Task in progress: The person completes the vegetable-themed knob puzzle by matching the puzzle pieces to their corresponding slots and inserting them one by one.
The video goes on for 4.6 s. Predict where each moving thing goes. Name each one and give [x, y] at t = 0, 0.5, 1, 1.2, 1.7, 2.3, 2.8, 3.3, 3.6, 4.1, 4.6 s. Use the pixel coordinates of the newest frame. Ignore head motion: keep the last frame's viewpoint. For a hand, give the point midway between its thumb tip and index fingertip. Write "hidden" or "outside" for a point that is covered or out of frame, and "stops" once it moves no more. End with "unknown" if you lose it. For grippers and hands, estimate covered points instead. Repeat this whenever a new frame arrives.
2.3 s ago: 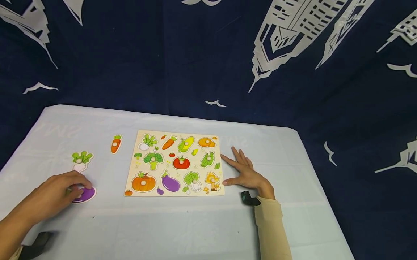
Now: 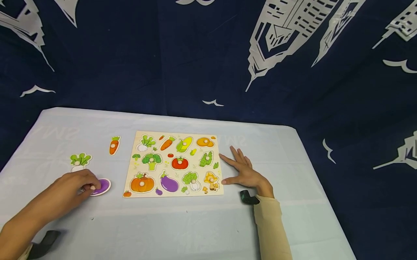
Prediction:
purple eggplant puzzle piece: [98, 186] [119, 182] [137, 181] [147, 182] [162, 184] [170, 184] stops
left hand: [102, 193] [123, 188] [142, 185] [152, 185] [166, 186] [172, 187] [173, 186] [173, 186] [174, 185] [168, 177] [149, 154]

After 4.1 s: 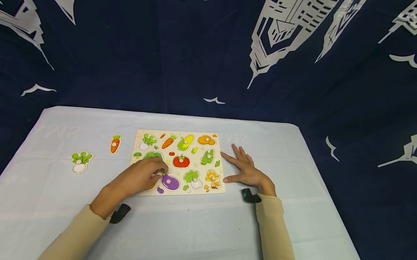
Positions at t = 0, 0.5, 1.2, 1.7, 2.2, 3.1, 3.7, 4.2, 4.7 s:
orange carrot puzzle piece: [115, 144] [115, 144] [115, 144] [115, 144] [115, 145] [124, 143] [150, 144] [167, 142] [168, 142]
left hand: [169, 175] [150, 152] [127, 142] [125, 144] [122, 146] [130, 144] [156, 146] [170, 144] [173, 144]

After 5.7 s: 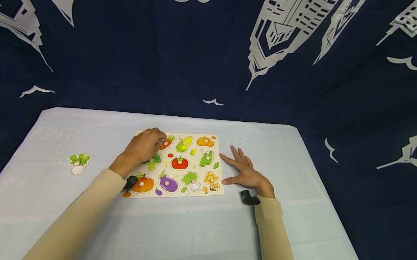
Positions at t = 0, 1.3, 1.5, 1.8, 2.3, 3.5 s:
left hand: [168, 141] [102, 146] [92, 155] [85, 162] [87, 161] unknown

